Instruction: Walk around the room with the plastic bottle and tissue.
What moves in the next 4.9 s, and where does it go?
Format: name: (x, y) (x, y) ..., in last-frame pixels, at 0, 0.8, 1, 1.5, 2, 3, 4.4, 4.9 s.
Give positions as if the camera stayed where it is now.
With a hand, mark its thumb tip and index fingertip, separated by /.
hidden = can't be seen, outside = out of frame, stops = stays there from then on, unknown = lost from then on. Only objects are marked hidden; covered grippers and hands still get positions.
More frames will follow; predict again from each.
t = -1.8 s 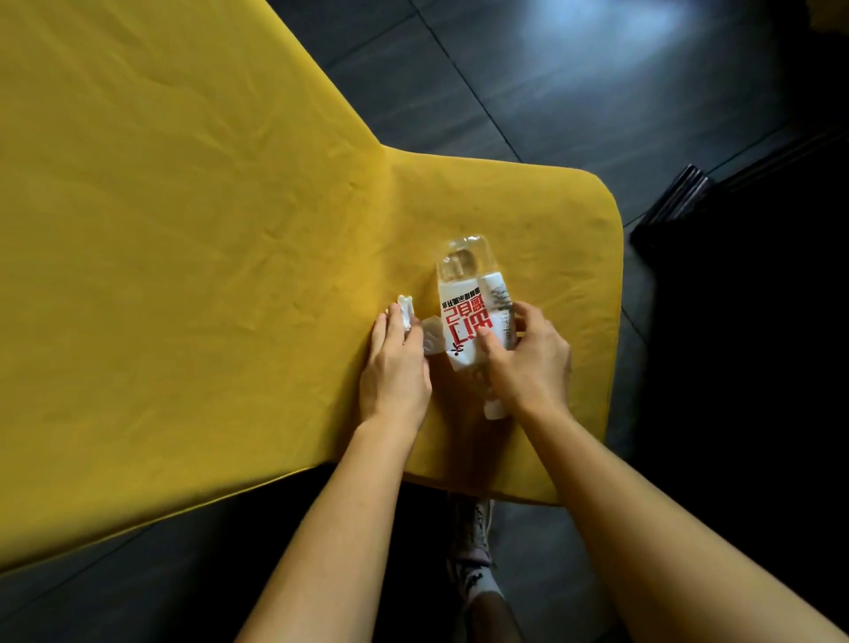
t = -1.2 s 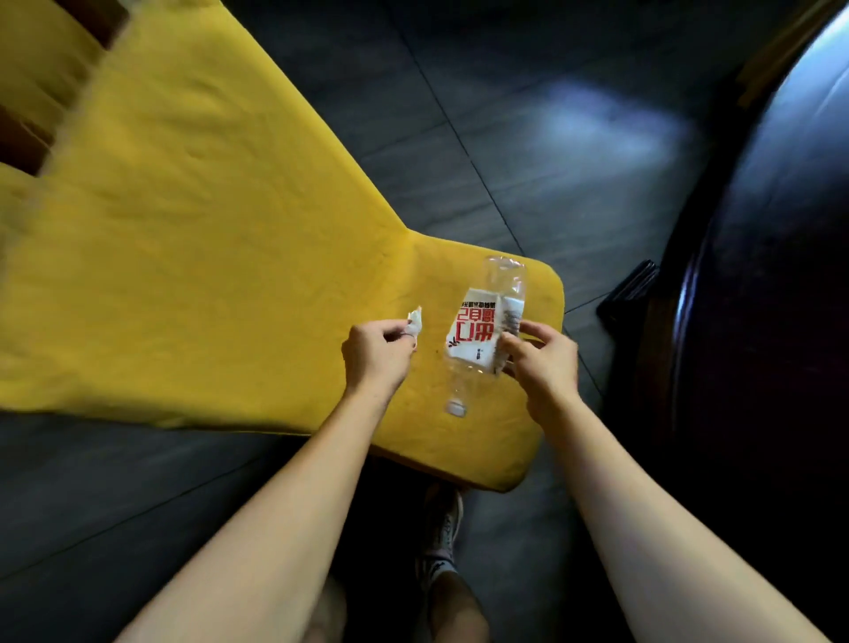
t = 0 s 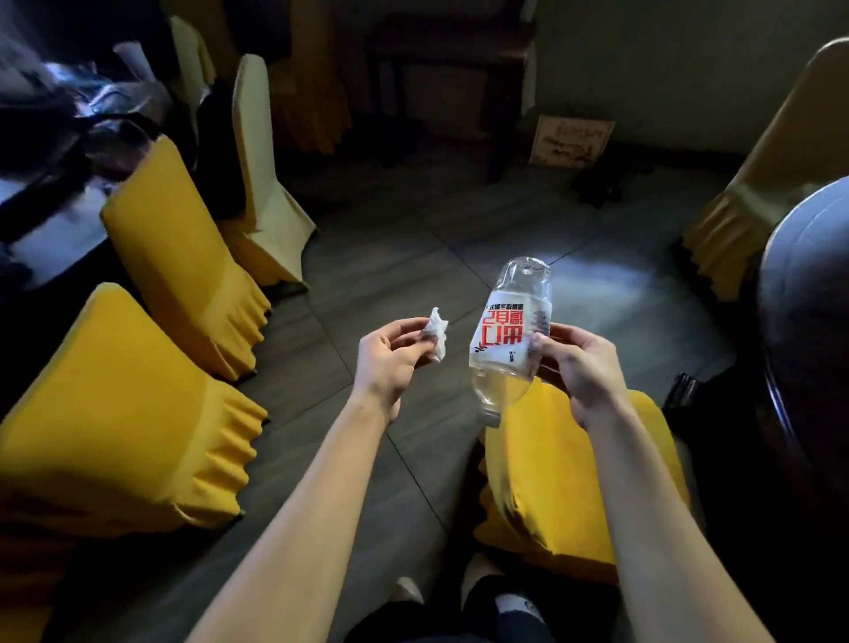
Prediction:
clear plastic bottle with red and white label: (509, 337) (496, 176) (514, 154) (566, 87) (637, 59) (819, 21) outside (843, 187)
crumpled white tissue: (435, 334) (443, 158) (460, 136) (515, 71) (596, 45) (775, 8) (835, 161) (818, 195)
left hand: (431, 347)/(434, 328) (441, 163)/(444, 156) (458, 144)/(464, 133) (514, 74)/(518, 71) (594, 54)/(603, 44) (771, 12)/(778, 8) (838, 161)/(838, 161) (822, 194)/(814, 197)
right hand: (529, 340)/(530, 330) (513, 187)/(515, 178) (530, 166)/(533, 159) (585, 103)/(590, 96) (652, 75)/(658, 71) (835, 38)/(839, 30) outside outside

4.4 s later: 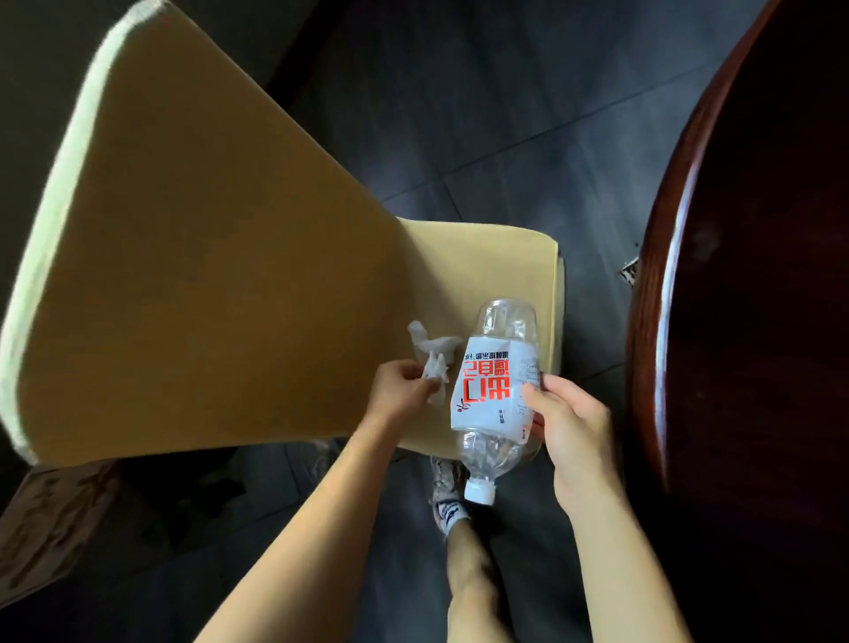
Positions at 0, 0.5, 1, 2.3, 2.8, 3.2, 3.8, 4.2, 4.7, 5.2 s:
clear plastic bottle with red and white label: (496, 394) (506, 393) (479, 275) outside outside outside outside outside outside outside
crumpled white tissue: (434, 373) (447, 342) (383, 248) outside outside outside outside outside outside outside
left hand: (440, 376)/(441, 373) (455, 349)/(450, 353) (381, 267)/(387, 241) outside outside outside outside outside outside outside
right hand: (521, 394)/(521, 387) (529, 391)/(530, 377) (509, 280)/(505, 259) outside outside outside outside outside outside outside

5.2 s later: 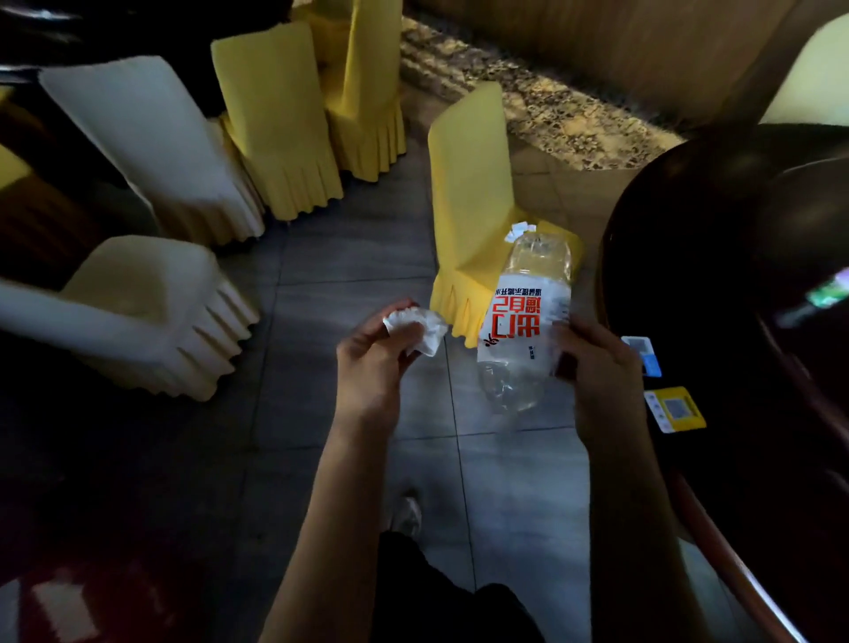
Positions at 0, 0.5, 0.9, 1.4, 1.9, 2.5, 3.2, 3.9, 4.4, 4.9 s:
clear plastic bottle with red and white label: (525, 323) (511, 239) (545, 166) (560, 147) (562, 140) (557, 212) (564, 217) (570, 106) (478, 5) outside
crumpled white tissue: (417, 327) (416, 219) (470, 154) (502, 117) (526, 117) (527, 213) (535, 229) (538, 84) outside outside
left hand: (419, 331)/(421, 307) (410, 220)/(418, 203) (467, 147)/(471, 139) (506, 118)/(504, 105) (526, 121)/(531, 109) (529, 214)/(533, 211) (533, 226)/(539, 225) (541, 97)/(548, 82) (436, 3)/outside outside
right hand: (553, 328)/(547, 311) (538, 240)/(532, 228) (563, 169)/(561, 156) (575, 144)/(575, 144) (576, 142)/(576, 136) (567, 214)/(567, 207) (574, 217)/(575, 212) (581, 108)/(582, 100) (489, 7)/outside outside

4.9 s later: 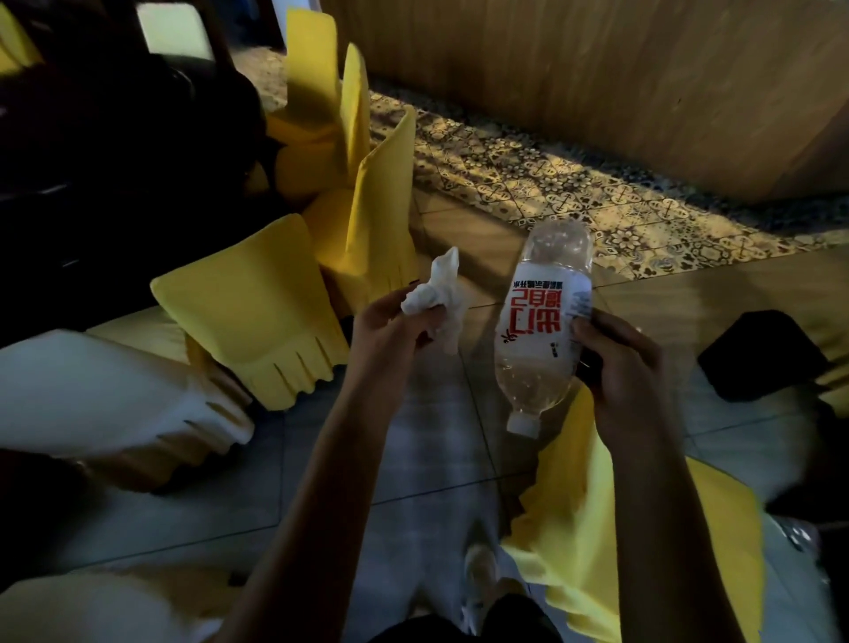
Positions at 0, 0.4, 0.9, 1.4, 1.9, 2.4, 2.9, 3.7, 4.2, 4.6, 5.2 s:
clear plastic bottle with red and white label: (544, 321) (522, 244) (559, 183) (606, 126) (673, 98) (817, 84) outside outside outside outside outside
crumpled white tissue: (438, 297) (439, 224) (482, 145) (540, 91) (633, 76) (761, 69) (827, 63) outside outside outside outside
left hand: (438, 309)/(444, 296) (438, 233)/(439, 220) (485, 153)/(484, 140) (535, 93)/(535, 81) (632, 78)/(634, 71) (754, 70)/(762, 63) (821, 64)/(830, 58) outside outside outside outside
right hand: (575, 322)/(569, 305) (546, 247)/(542, 232) (579, 175)/(590, 182) (625, 123)/(626, 120) (690, 101)/(694, 87) (835, 85)/(839, 78) outside outside outside outside outside

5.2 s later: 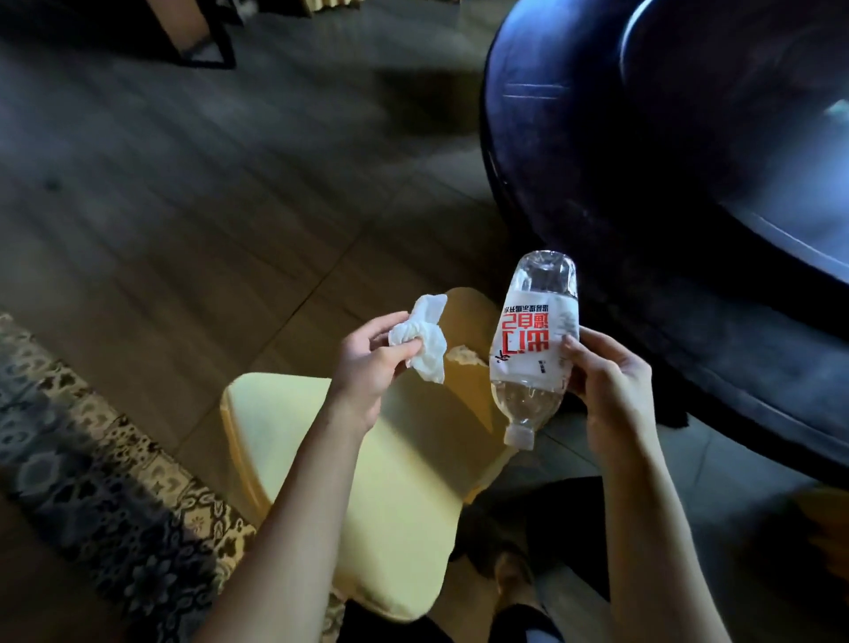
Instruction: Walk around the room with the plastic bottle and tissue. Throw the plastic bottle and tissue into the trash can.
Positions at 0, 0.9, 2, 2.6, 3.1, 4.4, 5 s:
clear plastic bottle with red and white label: (535, 343) (534, 385) (577, 347) (809, 497) (815, 586) (616, 541) (618, 528)
crumpled white tissue: (422, 338) (476, 383) (519, 330) (727, 436) (704, 542) hidden (610, 537)
left hand: (417, 345)/(409, 319) (483, 373)/(480, 361) (525, 337)/(520, 321) (744, 461)/(770, 437) (732, 569)/(733, 544) (594, 531)/(590, 514) (770, 514)/(743, 476)
right hand: (563, 340)/(559, 326) (556, 374)/(552, 363) (618, 339)/(615, 327) outside outside (635, 544)/(629, 546) outside

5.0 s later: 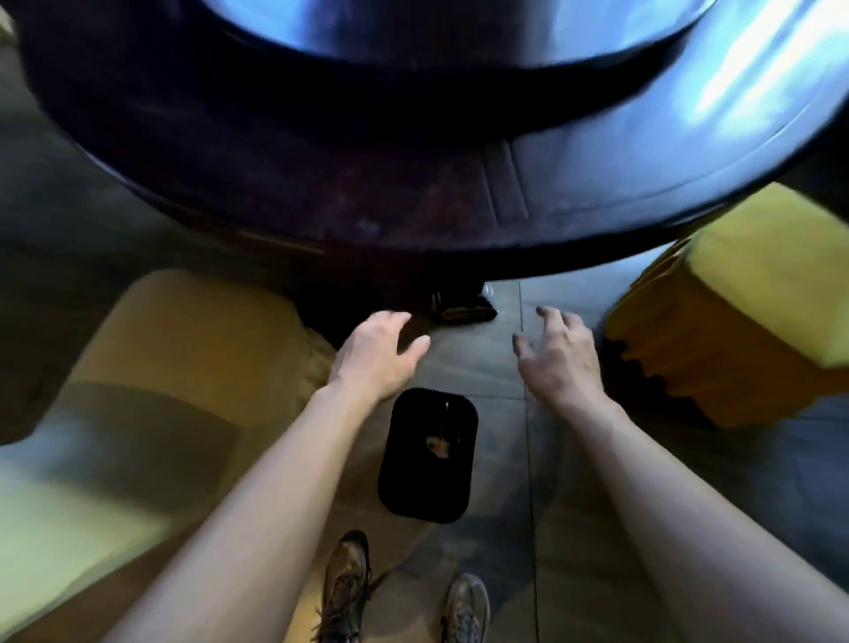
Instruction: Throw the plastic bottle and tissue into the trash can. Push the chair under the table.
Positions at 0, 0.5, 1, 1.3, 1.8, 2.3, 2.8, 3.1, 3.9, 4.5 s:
chair with pale yellow cover: (153, 424) (153, 424) (153, 424) (153, 424) (153, 424) (153, 424) (143, 441) (156, 423) (224, 349) (232, 321)
left hand: (426, 335)/(405, 311) (215, 380)/(161, 295) outside unknown
right hand: (519, 333)/(544, 308) (321, 369)/(418, 262) outside unknown

